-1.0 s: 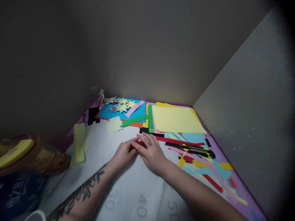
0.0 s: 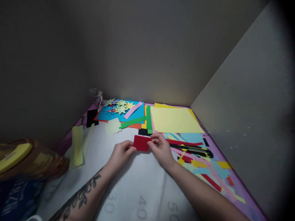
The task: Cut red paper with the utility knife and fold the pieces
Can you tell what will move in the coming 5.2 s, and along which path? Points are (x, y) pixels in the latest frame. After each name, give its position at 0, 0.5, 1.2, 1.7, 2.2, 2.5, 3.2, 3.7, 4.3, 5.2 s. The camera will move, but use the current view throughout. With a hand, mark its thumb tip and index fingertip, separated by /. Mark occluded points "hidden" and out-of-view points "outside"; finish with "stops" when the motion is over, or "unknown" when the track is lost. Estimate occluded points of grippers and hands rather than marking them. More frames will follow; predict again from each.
folded red paper: (142, 144) (139, 149) (135, 152) (135, 155) (134, 149) (140, 149) (137, 149) (132, 153) (130, 149) (130, 149)
left hand: (135, 149)/(136, 148) (133, 142)/(134, 146) (134, 144)/(134, 145) (136, 148)/(135, 147) (132, 142)/(130, 143) (137, 146)/(134, 147) (134, 143)/(131, 145) (134, 146)/(136, 139) (128, 141)/(129, 134) (130, 142)/(129, 134)
right hand: (149, 142)/(150, 138) (145, 146)/(146, 139) (141, 160)/(136, 140) (141, 162)/(135, 144) (138, 155)/(138, 149) (145, 143)/(146, 148) (143, 148)/(145, 144) (140, 150)/(142, 148) (132, 164)/(137, 149) (134, 161)/(135, 146)

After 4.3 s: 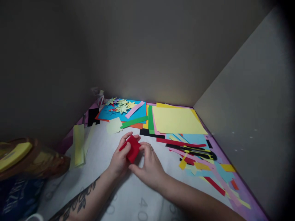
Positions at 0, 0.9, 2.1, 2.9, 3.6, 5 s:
folded red paper: (132, 149) (132, 149) (132, 149) (139, 151) (138, 154) (137, 155)
left hand: (130, 141)/(131, 134) (132, 142)/(130, 134) (135, 146)/(131, 134) (137, 145)/(135, 140) (135, 158)/(140, 159) (138, 178)/(139, 152)
right hand: (134, 164)/(139, 149) (135, 161)/(136, 146) (136, 162)/(136, 149) (144, 149)/(148, 142) (146, 152)/(142, 145) (135, 164)/(133, 152)

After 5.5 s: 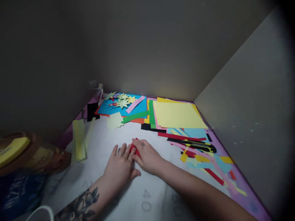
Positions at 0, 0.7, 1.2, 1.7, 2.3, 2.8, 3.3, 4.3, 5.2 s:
folded red paper: (134, 149) (136, 149) (137, 149) (139, 150) (134, 142) (135, 142) (135, 142) (136, 143) (137, 148)
black and yellow utility knife: (193, 144) (193, 144) (193, 144) (198, 145) (176, 143) (167, 147) (164, 148) (167, 148) (162, 152)
left hand: (138, 174)/(138, 151) (137, 174)/(132, 152) (134, 177)/(138, 155) (136, 159)/(134, 147) (134, 150)/(134, 130) (134, 149)/(134, 130) (135, 149)/(139, 135) (134, 149)/(135, 131) (139, 157)/(144, 142)
right hand: (133, 157)/(131, 142) (140, 155)/(137, 143) (145, 180)/(136, 162) (183, 146)/(177, 144) (179, 145)/(174, 138) (167, 149)/(163, 141) (164, 150)/(159, 144) (168, 149)/(164, 142) (162, 156)/(156, 147)

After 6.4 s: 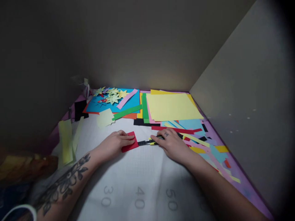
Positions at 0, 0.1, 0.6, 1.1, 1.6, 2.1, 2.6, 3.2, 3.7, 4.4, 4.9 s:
folded red paper: (130, 142) (130, 142) (130, 143) (130, 142) (129, 143) (129, 143) (128, 143) (120, 131) (124, 139) stops
black and yellow utility knife: (155, 141) (155, 142) (153, 143) (154, 147) (149, 149) (150, 157) (161, 143) (163, 137) (160, 137) (159, 138) (148, 137)
left hand: (128, 144)/(137, 142) (125, 143)/(137, 141) (121, 145)/(137, 139) (120, 145)/(137, 139) (122, 145)/(137, 140) (124, 137)/(130, 135) (127, 142)/(126, 133) (118, 136)/(119, 137) (117, 138)/(122, 139) (117, 138)/(122, 139) (122, 138)/(129, 135)
right hand: (162, 142)/(151, 137) (163, 142)/(151, 138) (158, 145)/(147, 139) (161, 150)/(149, 143) (156, 153)/(145, 145) (158, 157)/(146, 152) (169, 146)/(157, 139) (168, 140)/(159, 132) (164, 140)/(156, 133) (162, 140)/(155, 134) (154, 138)/(144, 133)

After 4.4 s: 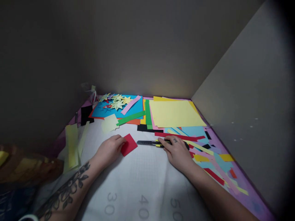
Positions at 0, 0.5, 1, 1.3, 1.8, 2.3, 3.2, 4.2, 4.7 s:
black and yellow utility knife: (162, 144) (152, 143) (152, 144) (156, 139) (162, 138) (161, 139) (150, 142) (150, 147) (145, 158)
left hand: (121, 143)/(126, 144) (126, 143)/(133, 140) (131, 152)/(132, 139) (128, 144)/(132, 140) (127, 145)/(131, 138) (125, 144)/(131, 138) (124, 144)/(133, 139) (129, 142)/(132, 141) (127, 142)/(132, 141)
right hand: (166, 146)/(159, 139) (158, 144)/(148, 139) (157, 145)/(148, 139) (161, 141)/(154, 135) (166, 140)/(159, 133) (165, 141)/(158, 134) (153, 143)/(145, 138) (156, 151)/(145, 144) (153, 158)/(140, 153)

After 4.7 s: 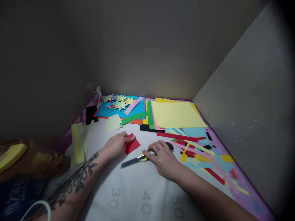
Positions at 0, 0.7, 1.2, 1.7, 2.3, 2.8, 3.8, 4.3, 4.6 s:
folded red paper: (132, 144) (130, 145) (137, 138) (139, 140) (139, 141) (139, 141) stops
black and yellow utility knife: (148, 156) (186, 140) stops
left hand: (130, 141)/(135, 139) (130, 145)/(126, 143) (135, 137)/(132, 135) (143, 148)/(140, 139) (141, 146)/(139, 139) (144, 149)/(140, 139) (143, 143)/(141, 137) stops
right hand: (155, 156)/(143, 152) (181, 139)/(175, 131) (143, 147)/(142, 140) (148, 146)/(142, 141) (145, 148)/(143, 142) (145, 147)/(144, 142) (150, 143)/(148, 143) (146, 147)/(145, 145) (147, 147)/(145, 145)

